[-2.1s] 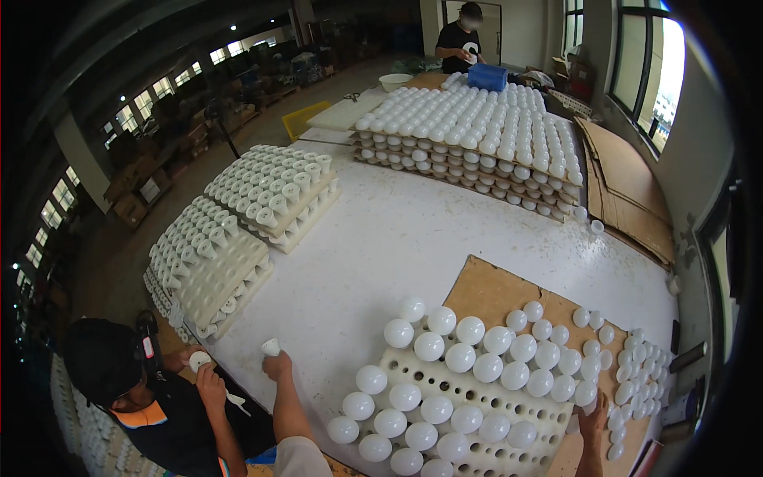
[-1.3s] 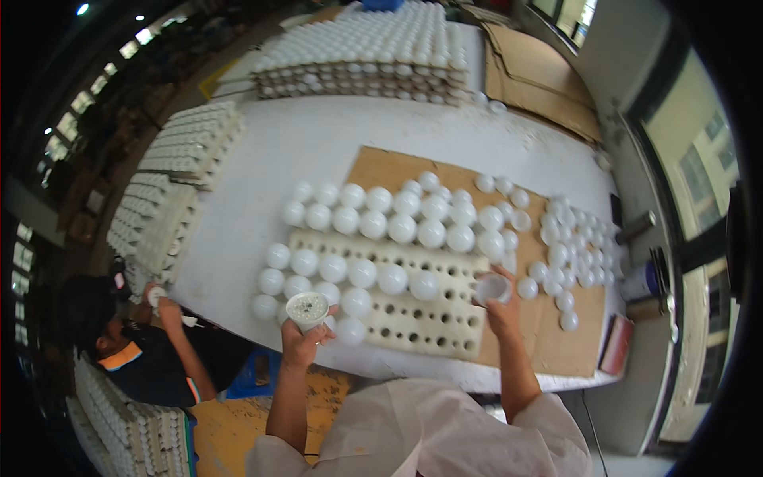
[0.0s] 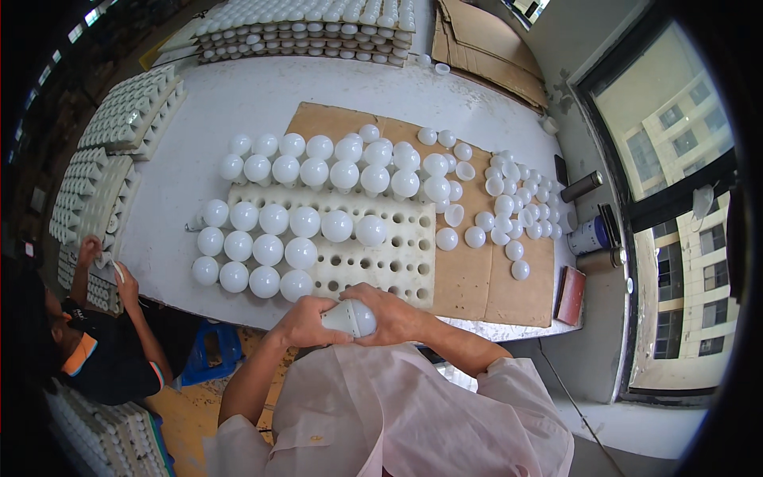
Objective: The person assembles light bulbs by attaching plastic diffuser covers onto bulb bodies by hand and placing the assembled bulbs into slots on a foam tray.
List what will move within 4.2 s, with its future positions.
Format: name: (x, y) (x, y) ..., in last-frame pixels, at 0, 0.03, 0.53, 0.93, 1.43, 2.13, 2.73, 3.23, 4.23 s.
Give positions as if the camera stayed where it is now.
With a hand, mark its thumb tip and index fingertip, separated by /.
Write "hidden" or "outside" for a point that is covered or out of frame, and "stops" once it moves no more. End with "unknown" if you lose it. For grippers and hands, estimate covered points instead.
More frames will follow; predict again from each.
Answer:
white bulb body: (336, 317) (336, 317) (343, 327) (346, 284) hidden hidden hidden hidden hidden
white dome diffuser cover: (361, 318) (361, 319) (364, 328) (371, 279) (334, 252) stops
white bulb body: (194, 222) (194, 222) (194, 222) (194, 222) (194, 222) (155, 184) (336, 225) (384, 296) (351, 312)
white dome diffuser cover: (446, 238) (446, 238) (446, 238) (446, 238) (446, 238) (446, 238) (460, 248) (417, 294) (374, 311)
left hand: (347, 342)/(341, 320) (348, 342)/(342, 320) (357, 346)/(352, 327) (322, 311)/(315, 300) (169, 240)/(171, 246) (157, 229)/(165, 242) (280, 291)/(287, 268) (386, 322)/(385, 302) (364, 325)/(358, 319)
right hand: (358, 342)/(344, 293) (357, 341)/(342, 294) (355, 341)/(348, 317) (359, 302)/(363, 269) (347, 279)/(344, 253) (448, 263)/(462, 247) (451, 260)/(461, 236) (407, 319)/(406, 270) (360, 327)/(357, 299)

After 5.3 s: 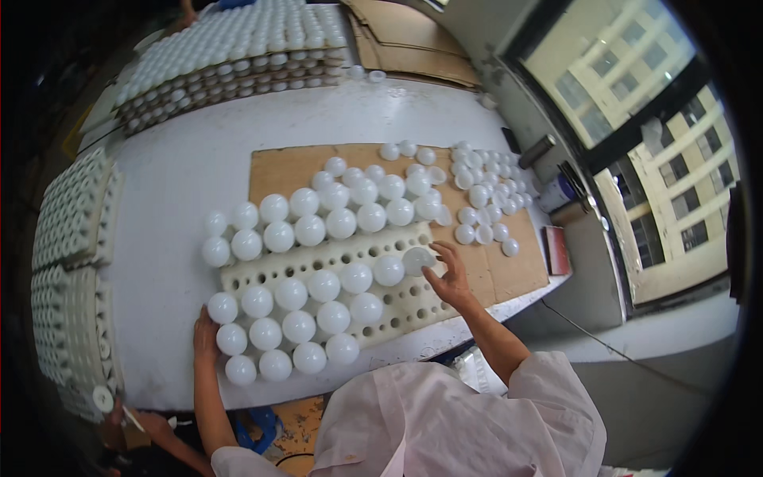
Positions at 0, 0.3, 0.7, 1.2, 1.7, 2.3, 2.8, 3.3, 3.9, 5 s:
white bulb body: hidden hidden (182, 379) (416, 330) (416, 341) (399, 354) (406, 353) (446, 260) hidden hidden
white dome diffuser cover: (465, 234) (465, 234) (463, 240) (473, 280) (450, 326) (425, 349) (434, 350) (463, 256) (452, 254) (452, 254)
white bulb body: hidden hidden hidden hidden hidden hidden (236, 352) (236, 352) (236, 352) (169, 342)
left hand: (225, 332)/(221, 310) (223, 323)/(216, 313) (182, 379)/(175, 364) (422, 348)/(415, 328) (429, 359)/(418, 345) (415, 370)/(402, 359) (424, 364)/(409, 355) (411, 344)/(403, 332) (270, 353)/(264, 344) (175, 343)/(176, 336)
right hand: (426, 270)/(433, 246) (469, 262)/(477, 246) (458, 252)/(467, 229) (465, 298)/(466, 266) (443, 354)/(430, 314) (422, 372)/(401, 334) (422, 364)/(415, 345) (452, 271)/(460, 243) (444, 234)/(446, 212) (492, 246)/(490, 233)

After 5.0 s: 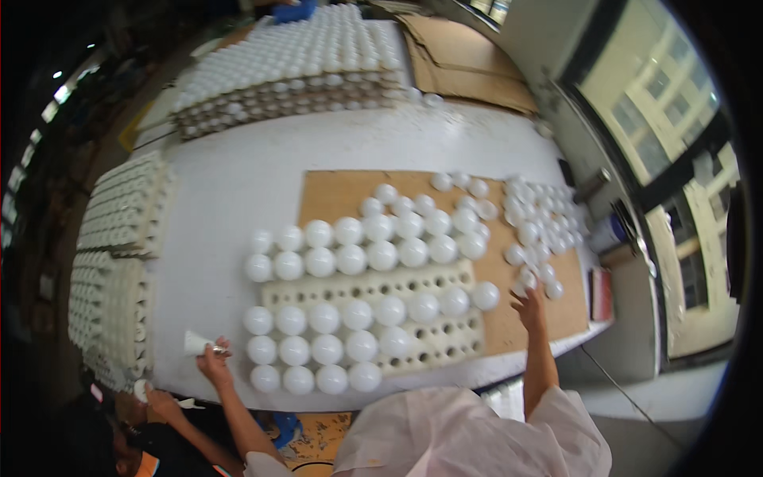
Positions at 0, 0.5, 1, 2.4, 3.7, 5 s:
white bulb body: (200, 345) (434, 364) (462, 374) (426, 399) hidden hidden
white dome diffuser cover: (527, 280) (497, 333) (483, 357) (440, 388) (399, 371) (399, 371)
white bulb body: hidden hidden hidden hidden (210, 306) (473, 360)
white dome diffuser cover: hidden (533, 278) (533, 278) (533, 278) (533, 278) (518, 349)
left hand: (206, 345)/(208, 339) (431, 385)/(429, 362) (458, 393)/(449, 374) (435, 406)/(420, 398) (221, 314)/(218, 309) (479, 380)/(476, 360)
right hand: (529, 289)/(530, 273) (498, 360)/(481, 316) (477, 386)/(464, 346) (433, 404)/(428, 382) (511, 309)/(527, 294) (521, 363)/(494, 328)

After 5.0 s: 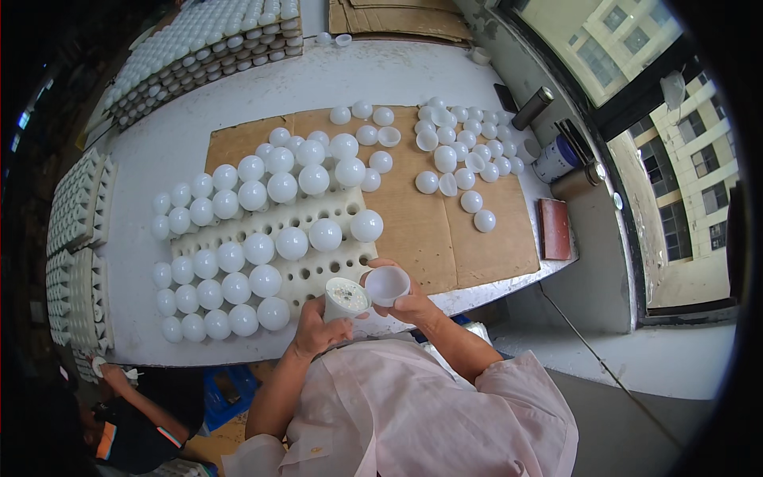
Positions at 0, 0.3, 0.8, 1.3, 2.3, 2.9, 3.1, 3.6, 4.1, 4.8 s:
white bulb body: (345, 299) (334, 308) (323, 323) (310, 344) hidden hidden hidden hidden hidden hidden
white dome diffuser cover: (386, 285) (371, 291) (346, 316) (322, 346) (304, 275) (295, 275) stops
white bulb body: hidden hidden (148, 287) (148, 287) (148, 287) (170, 272) (168, 273) (145, 270) (187, 313) (241, 319)
left hand: (348, 323)/(355, 300) (336, 330)/(346, 310) (333, 341)/(332, 328) (324, 356)/(319, 342) (155, 297)/(154, 291) (176, 287)/(164, 274) (174, 283)/(166, 277) (157, 281)/(147, 276) (207, 319)/(198, 299) (260, 340)/(257, 310)
right hand: (399, 304)/(371, 261) (384, 309)/(356, 268) (352, 345)/(329, 291) (325, 358)/(301, 336) (321, 291)/(311, 260) (361, 299)/(359, 278) (373, 281)/(373, 263) (466, 214)/(464, 183) (447, 188)/(454, 164) (444, 223)/(459, 207)

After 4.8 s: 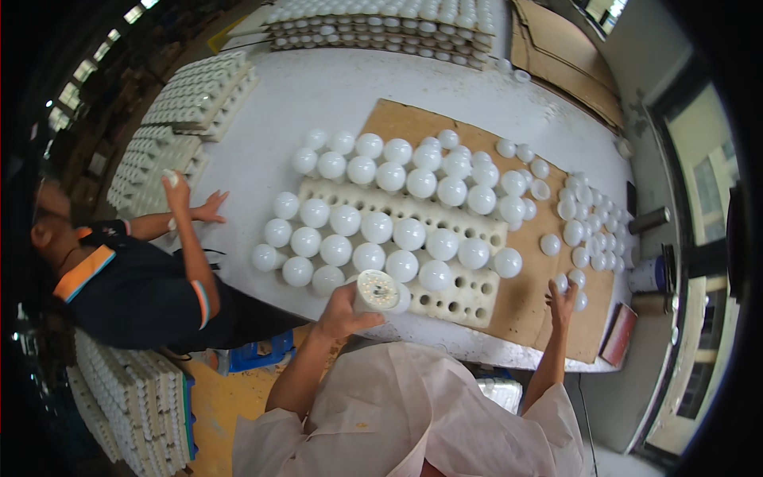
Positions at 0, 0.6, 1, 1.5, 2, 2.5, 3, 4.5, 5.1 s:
white bulb body: (376, 292) (381, 306) (378, 308) (379, 318) (384, 320) (377, 322) (469, 290) hidden hidden
white dome diffuser cover: (560, 284) (415, 305) (406, 312) (400, 323) (398, 331) (387, 334) (488, 303) (473, 284) (473, 284)
bunch of white diffuser covers: hidden hidden hidden hidden hidden (583, 259) (583, 259) (559, 264) (549, 272)
left hand: (384, 319)/(391, 290) (381, 332)/(385, 309) (381, 335)/(382, 312) (383, 344)/(383, 323) (396, 328)/(391, 321) (384, 331)/(381, 324) (337, 284)/(344, 267) (344, 288)/(334, 277) (344, 286)/(345, 282)
right hand: (554, 290)/(570, 282) (405, 334)/(411, 284) (395, 338)/(401, 288) (394, 340)/(394, 295) (389, 342)/(385, 298) (377, 340)/(373, 318) (468, 311)/(492, 283) (538, 260)/(549, 245) (561, 307)/(576, 295)

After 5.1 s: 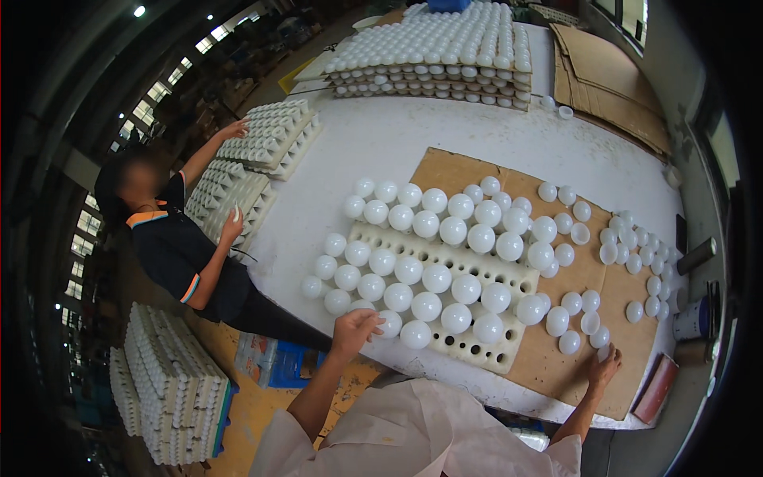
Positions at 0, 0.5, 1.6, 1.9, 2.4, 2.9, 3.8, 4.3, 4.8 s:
white dome diffuser cover: (604, 353) (574, 363) (570, 358) stops
left hand: (373, 318)/(376, 315) (299, 297)/(300, 294) (310, 244)/(311, 240) (334, 242)/(328, 228) (339, 251)/(328, 229) (342, 249)/(326, 231) (337, 253)/(331, 232) (332, 250)/(326, 230) (336, 256)/(330, 234)
right hand: (598, 356)/(614, 344) (568, 366)/(587, 355) (562, 362)/(585, 358) stops

